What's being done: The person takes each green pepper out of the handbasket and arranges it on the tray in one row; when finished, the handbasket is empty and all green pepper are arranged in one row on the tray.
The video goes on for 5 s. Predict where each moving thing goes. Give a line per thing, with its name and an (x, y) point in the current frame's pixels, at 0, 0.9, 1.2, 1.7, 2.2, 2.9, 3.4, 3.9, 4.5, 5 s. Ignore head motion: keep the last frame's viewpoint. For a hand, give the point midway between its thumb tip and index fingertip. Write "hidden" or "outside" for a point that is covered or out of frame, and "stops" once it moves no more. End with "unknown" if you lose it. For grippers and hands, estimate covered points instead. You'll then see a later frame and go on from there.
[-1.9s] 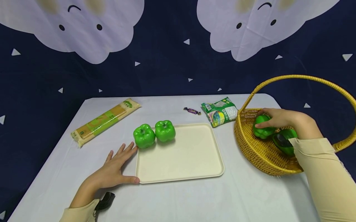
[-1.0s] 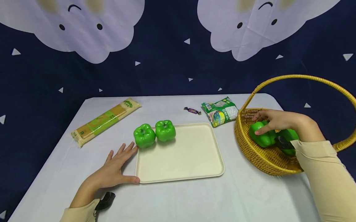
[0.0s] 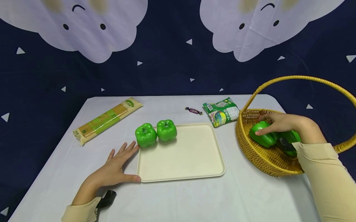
green bell pepper: (263, 134) (260, 135) (257, 134) (258, 131) (257, 126) (248, 122) (235, 118) (221, 119) (209, 122) (203, 127)
right hand: (260, 127) (257, 128) (254, 127) (253, 124) (254, 120) (245, 117) (235, 113) (223, 116) (212, 121) (205, 125)

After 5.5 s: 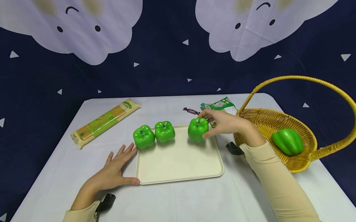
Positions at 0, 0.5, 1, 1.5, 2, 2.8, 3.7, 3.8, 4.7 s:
green bell pepper: (198, 130) (197, 131) (197, 132) (197, 133) (194, 133) (186, 129) (184, 128) stops
right hand: (201, 128) (200, 129) (200, 130) (199, 131) (197, 132) (189, 128) (201, 119) (208, 118) (245, 117)

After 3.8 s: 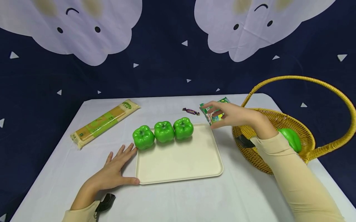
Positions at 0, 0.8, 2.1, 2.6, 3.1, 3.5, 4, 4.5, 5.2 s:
green bell pepper: (290, 140) (290, 140) hidden hidden (279, 139) (272, 133) (261, 126) (252, 122) (244, 117)
right hand: (207, 118) (244, 117) unknown

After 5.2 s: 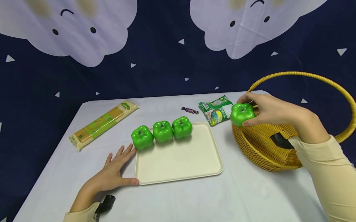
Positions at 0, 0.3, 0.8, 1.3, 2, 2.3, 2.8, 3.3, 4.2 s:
green bell pepper: (243, 115) (237, 115) (228, 114) (223, 115) (215, 119) (212, 121) (207, 122) (204, 123) (201, 123)
right hand: (240, 116) (234, 115) (226, 114) (221, 114) (213, 118) (211, 119) (207, 121) (204, 123) (200, 122)

